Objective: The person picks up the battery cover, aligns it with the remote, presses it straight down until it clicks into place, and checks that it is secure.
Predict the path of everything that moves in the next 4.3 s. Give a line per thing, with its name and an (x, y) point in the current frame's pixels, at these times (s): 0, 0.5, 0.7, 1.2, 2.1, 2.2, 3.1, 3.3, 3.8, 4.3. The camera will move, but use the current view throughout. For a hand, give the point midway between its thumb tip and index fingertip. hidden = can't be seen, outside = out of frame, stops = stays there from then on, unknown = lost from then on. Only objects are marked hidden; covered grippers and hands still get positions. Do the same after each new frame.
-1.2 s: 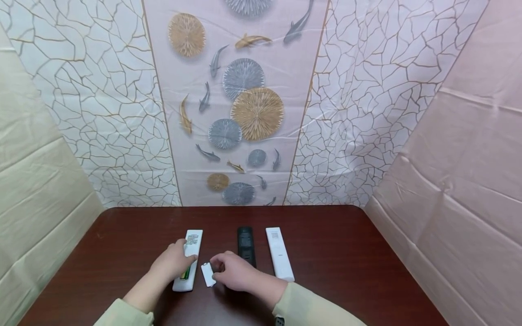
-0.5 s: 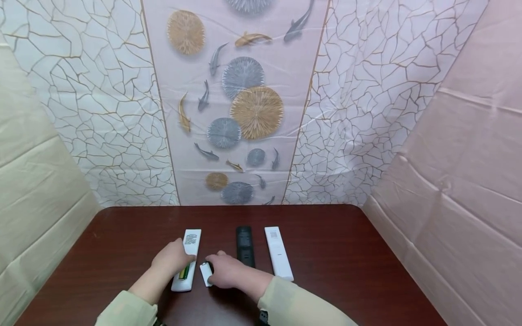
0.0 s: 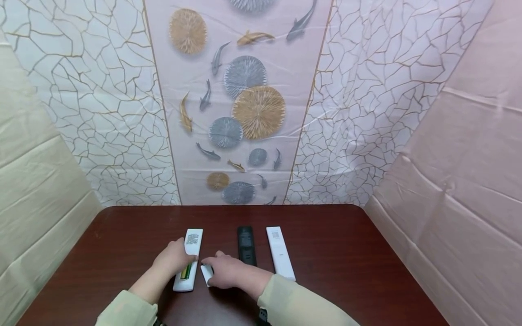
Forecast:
white remote control: (188, 260) (190, 259) (189, 259) (189, 259) (190, 258) (190, 258) (201, 248) (202, 247) (204, 249) (208, 250)
white battery cover: (207, 274) (208, 273) (209, 272) (211, 271) (221, 265) (223, 264) (227, 262) (227, 260) (221, 255) (211, 261)
left hand: (195, 248) (197, 249) (197, 249) (191, 245) (194, 240) (194, 239) (199, 230) (200, 229) (203, 230) (208, 231)
right hand: (210, 271) (212, 272) (213, 270) (214, 265) (226, 255) (228, 255) (232, 252) (232, 250) (227, 245) (218, 250)

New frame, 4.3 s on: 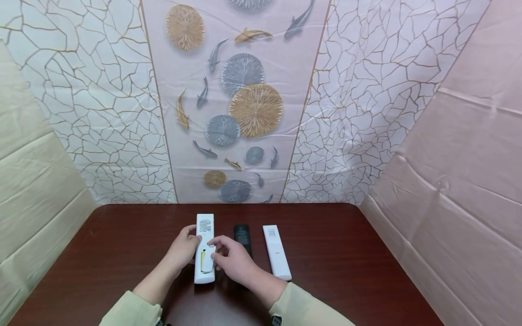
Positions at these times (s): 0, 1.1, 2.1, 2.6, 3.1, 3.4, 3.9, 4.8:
right hand: (215, 248) (215, 248) (220, 237) (221, 237) (221, 236) (222, 235) (222, 236) (239, 244)

